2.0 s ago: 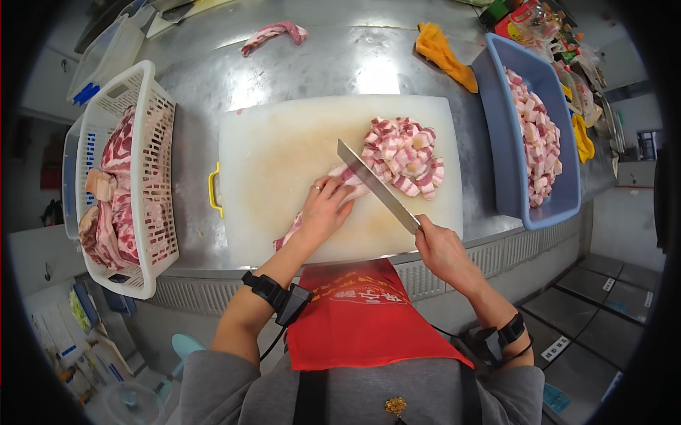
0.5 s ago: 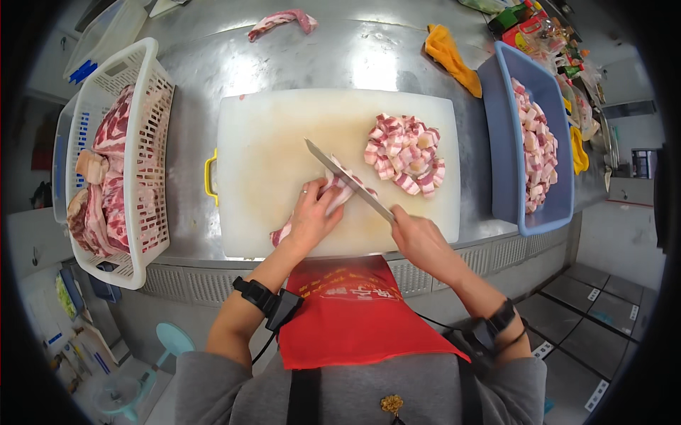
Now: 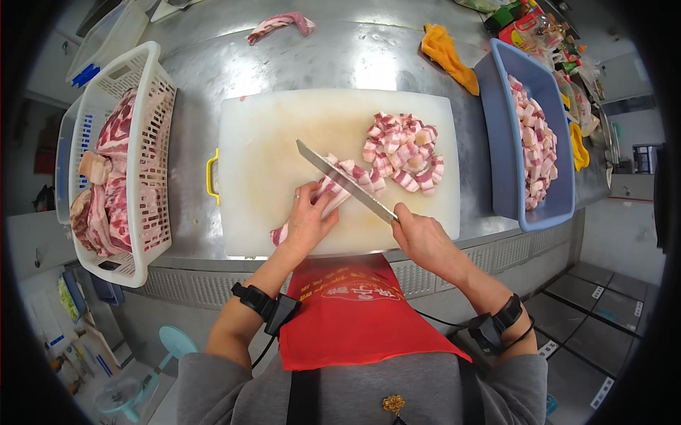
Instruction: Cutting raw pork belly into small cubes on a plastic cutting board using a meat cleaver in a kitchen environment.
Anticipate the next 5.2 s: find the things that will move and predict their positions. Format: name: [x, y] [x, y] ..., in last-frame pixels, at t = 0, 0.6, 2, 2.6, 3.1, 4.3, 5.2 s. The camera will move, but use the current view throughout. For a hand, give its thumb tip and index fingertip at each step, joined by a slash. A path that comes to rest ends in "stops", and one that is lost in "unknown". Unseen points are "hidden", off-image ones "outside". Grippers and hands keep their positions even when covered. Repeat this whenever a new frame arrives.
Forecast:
steel meat cleaver with wooden handle: [348, 183] [363, 164] [334, 175] [332, 191] [336, 197] [324, 211] [387, 156]
long fatty pork belly strips: [316, 206] [312, 206] [323, 203] [318, 212] [316, 213] [305, 227] [320, 208]
left hand: [332, 208]/[332, 192] [329, 203]/[329, 184] [336, 209]/[335, 194] [329, 217]/[329, 202] [322, 224]/[321, 209] [312, 234]/[309, 223] [324, 217]/[322, 204]
right hand: [396, 222]/[401, 216] [401, 204]/[405, 194] [378, 216]/[384, 210] [381, 229]/[384, 221] [388, 233]/[391, 225] [379, 245]/[383, 238] [423, 199]/[424, 193]

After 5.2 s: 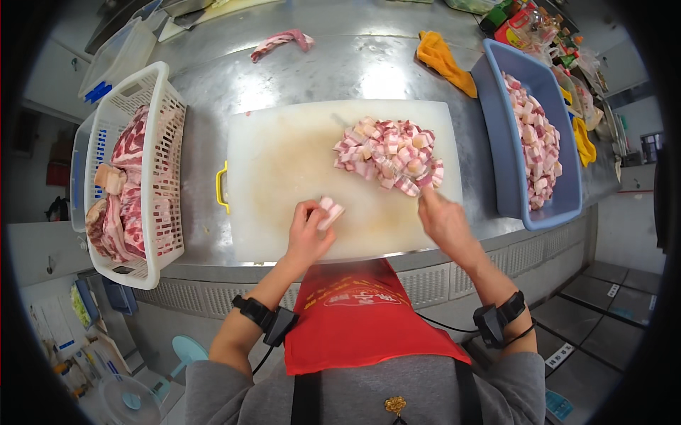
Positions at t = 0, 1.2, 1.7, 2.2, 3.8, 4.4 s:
steel meat cleaver with wooden handle: [385, 163] [344, 209] [325, 195] [466, 183] [414, 192] [548, 146]
large pile of pork belly cubes: [390, 154] [387, 156] [387, 156] [395, 157] [398, 150] [565, 106]
left hand: [328, 224]/[325, 212] [331, 225]/[327, 214] [333, 219]/[329, 212] [387, 158]/[388, 131] [423, 149]/[408, 122] [560, 126]/[561, 85]
right hand: [422, 203]/[422, 197] [396, 243]/[399, 235] [373, 224]/[374, 216] [468, 220]/[466, 224] [426, 210]/[423, 209] [554, 168]/[552, 165]

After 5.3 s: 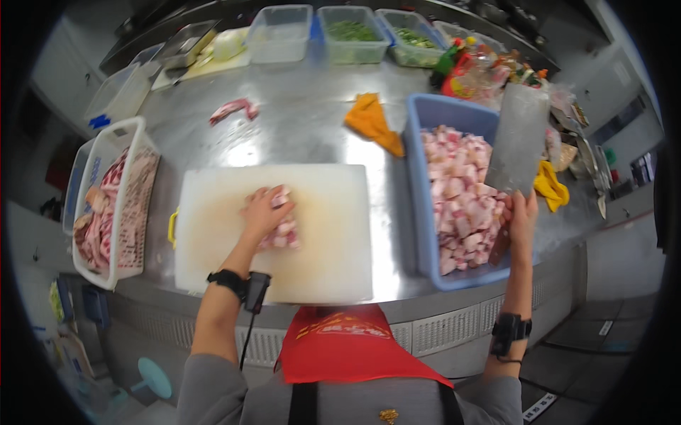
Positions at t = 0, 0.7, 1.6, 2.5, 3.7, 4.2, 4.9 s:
steel meat cleaver with wooden handle: [518, 141] [323, 243] [424, 203] [404, 193] [338, 239] [339, 230] [312, 226]
short curved pork belly strip: [234, 106] [234, 106] [234, 106] [234, 106] [246, 111] [245, 185] [236, 237]
small pile of pork belly cubes: [277, 220] [282, 233] [426, 165] hidden hidden hidden hidden
left hand: [291, 204]/[280, 187] [287, 260]/[270, 215] [390, 194]/[389, 144] [272, 229]/[272, 223] [233, 124]/[231, 117] [238, 205]/[247, 187] [254, 227]/[254, 213]
right hand: [516, 188]/[512, 192] [334, 279]/[334, 277] [429, 245]/[427, 239] [421, 246]/[419, 241] [347, 278]/[349, 275] [347, 268]/[346, 269] [330, 262]/[334, 256]

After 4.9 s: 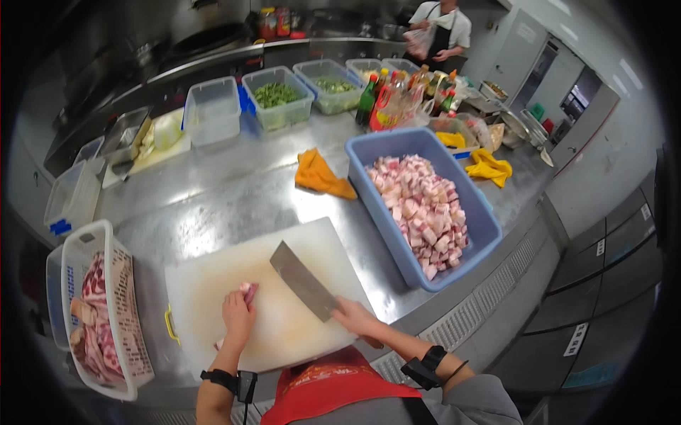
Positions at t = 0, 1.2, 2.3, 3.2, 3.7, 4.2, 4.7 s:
steel meat cleaver with wooden handle: [303, 283] [297, 280] [287, 285] [271, 301] [274, 311] [262, 304] [254, 307]
short curved pork belly strip: [237, 314] [249, 330] [252, 327] [246, 331] [244, 336] stops
left hand: [249, 301]/[244, 288] [267, 334]/[263, 317] [269, 311]/[268, 303] [272, 310]/[273, 301] [270, 315]/[270, 309] [269, 322]/[268, 316] [269, 330]/[266, 323]
right hand: [331, 308]/[332, 302] [326, 306]/[331, 301] [319, 311]/[323, 307] [315, 316]/[316, 312] [322, 322]/[323, 317] [310, 319]/[310, 315] [299, 322]/[299, 318]

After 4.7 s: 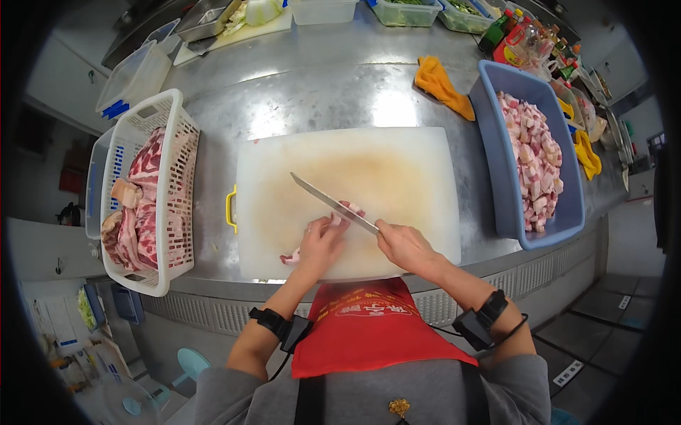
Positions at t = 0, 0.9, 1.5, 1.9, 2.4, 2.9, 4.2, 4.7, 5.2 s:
steel meat cleaver with wooden handle: [335, 204] [373, 185] [370, 186] [375, 202] [359, 187] [345, 198] [336, 224] [362, 205] [361, 214]
short curved pork belly strip: [314, 241] [323, 219] [339, 218] [342, 219] [341, 224] [339, 228] [328, 241] [329, 234] [344, 224]
left hand: [339, 234]/[340, 226] [339, 219]/[337, 208] [347, 221]/[351, 213] [358, 215]/[359, 209] [357, 221]/[359, 216] [351, 228]/[354, 222] [334, 244]/[334, 236] [333, 237]/[331, 229] [349, 225]/[348, 221]
right hand: [381, 232]/[382, 228] [401, 225]/[402, 219] [403, 226]/[402, 215] [417, 237]/[419, 232] [399, 224]/[400, 218] [387, 230]/[389, 225] [388, 249]/[389, 244] [402, 235]/[404, 230] [406, 249]/[409, 244]

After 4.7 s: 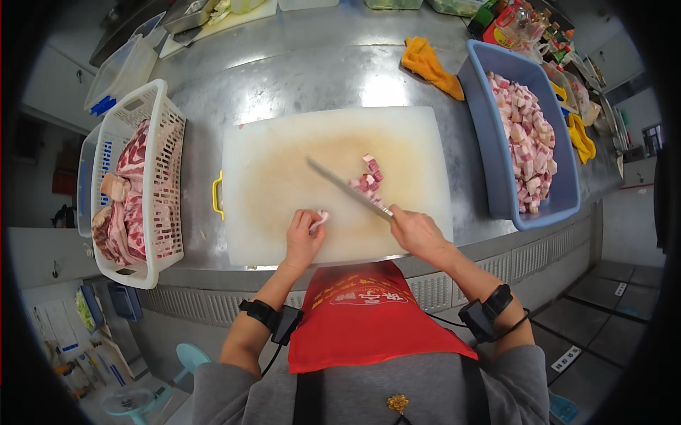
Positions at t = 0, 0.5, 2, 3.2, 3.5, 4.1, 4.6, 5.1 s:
steel meat cleaver with wooden handle: [350, 189] [350, 199] [377, 201] [386, 204] [419, 199] [585, 160] [383, 154] [360, 153]
short curved pork belly strip: [318, 220] [333, 209] hidden hidden hidden hidden hidden hidden
handful of lean pork cubes: [369, 181] [371, 182] [377, 177] [369, 175] [411, 171] hidden hidden hidden
left hand: [322, 223]/[320, 215] [338, 210]/[337, 207] [315, 190]/[322, 176] [380, 185]/[374, 163] [387, 176]/[381, 137] [303, 165]/[286, 143] [161, 224]/[140, 212] [108, 215]/[101, 200]
right hand: [392, 219]/[395, 214] [397, 233]/[400, 228] [431, 224]/[439, 216] [400, 238]/[397, 239] [436, 232]/[433, 233] [572, 203]/[569, 206] [413, 186]/[416, 188] [372, 188]/[375, 188]

